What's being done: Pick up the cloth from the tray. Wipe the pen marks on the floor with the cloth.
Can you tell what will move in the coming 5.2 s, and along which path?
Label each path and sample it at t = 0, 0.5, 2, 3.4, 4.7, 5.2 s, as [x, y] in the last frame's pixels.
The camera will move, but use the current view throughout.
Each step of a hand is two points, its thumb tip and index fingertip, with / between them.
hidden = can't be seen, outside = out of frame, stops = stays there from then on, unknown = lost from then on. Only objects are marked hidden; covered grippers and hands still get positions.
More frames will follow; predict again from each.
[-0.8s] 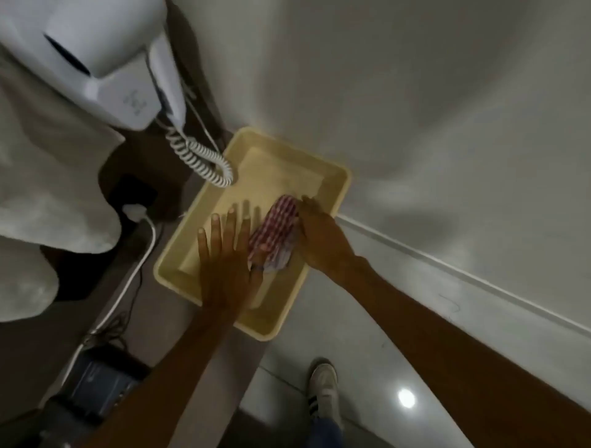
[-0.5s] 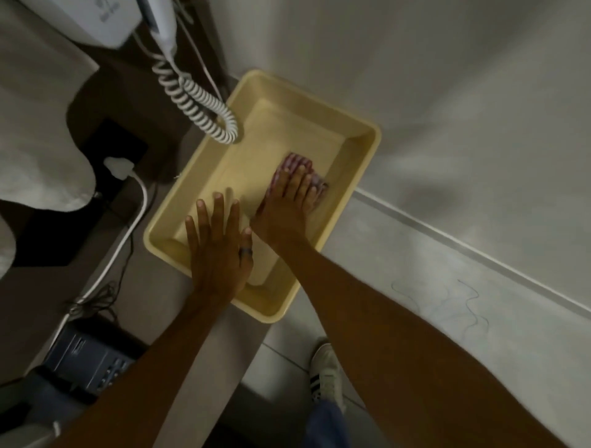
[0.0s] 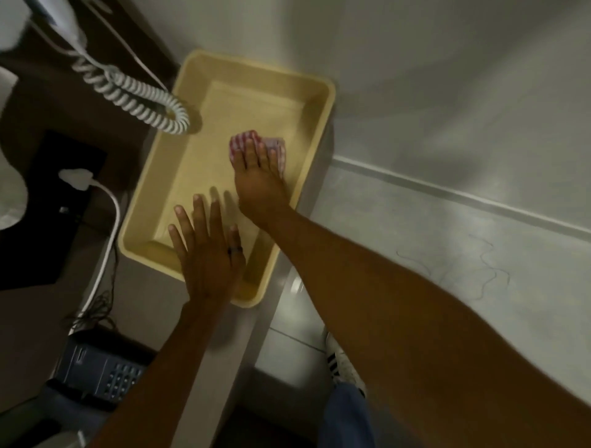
red and white checkered cloth: [258, 157] [444, 290] [496, 258] [460, 290] [461, 242] [423, 245]
left hand: [229, 229]/[208, 202] [380, 298]/[355, 259] [385, 274]/[376, 256] stops
right hand: [245, 181]/[242, 143] [452, 328]/[432, 281] [476, 260]/[490, 242] [444, 305]/[447, 284] [439, 246]/[448, 224] [404, 255]/[409, 234]

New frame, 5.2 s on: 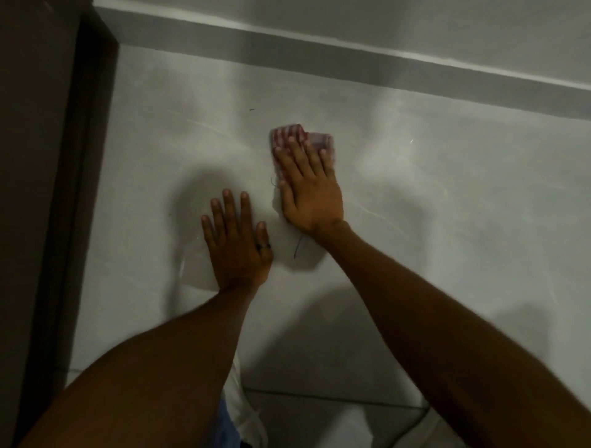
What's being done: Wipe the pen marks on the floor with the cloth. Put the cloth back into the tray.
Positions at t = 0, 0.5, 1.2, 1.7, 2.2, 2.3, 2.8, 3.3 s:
red and white checkered cloth: [302, 152] [310, 191] [338, 228] [324, 246] [411, 132] [378, 132] [400, 251] [350, 157]
left hand: [256, 222]/[235, 193] [256, 222]/[236, 193] [256, 221]/[237, 192] [253, 222]/[237, 192] [252, 222]/[236, 191] [252, 223]/[236, 193] [252, 224]/[235, 194] [237, 177]/[261, 208]
right hand: [279, 179]/[280, 143] [288, 214]/[294, 178] [316, 255]/[319, 219] [314, 283]/[305, 245] [369, 147]/[398, 114] [335, 153]/[361, 115] [395, 281]/[383, 250] [366, 145]/[341, 140]

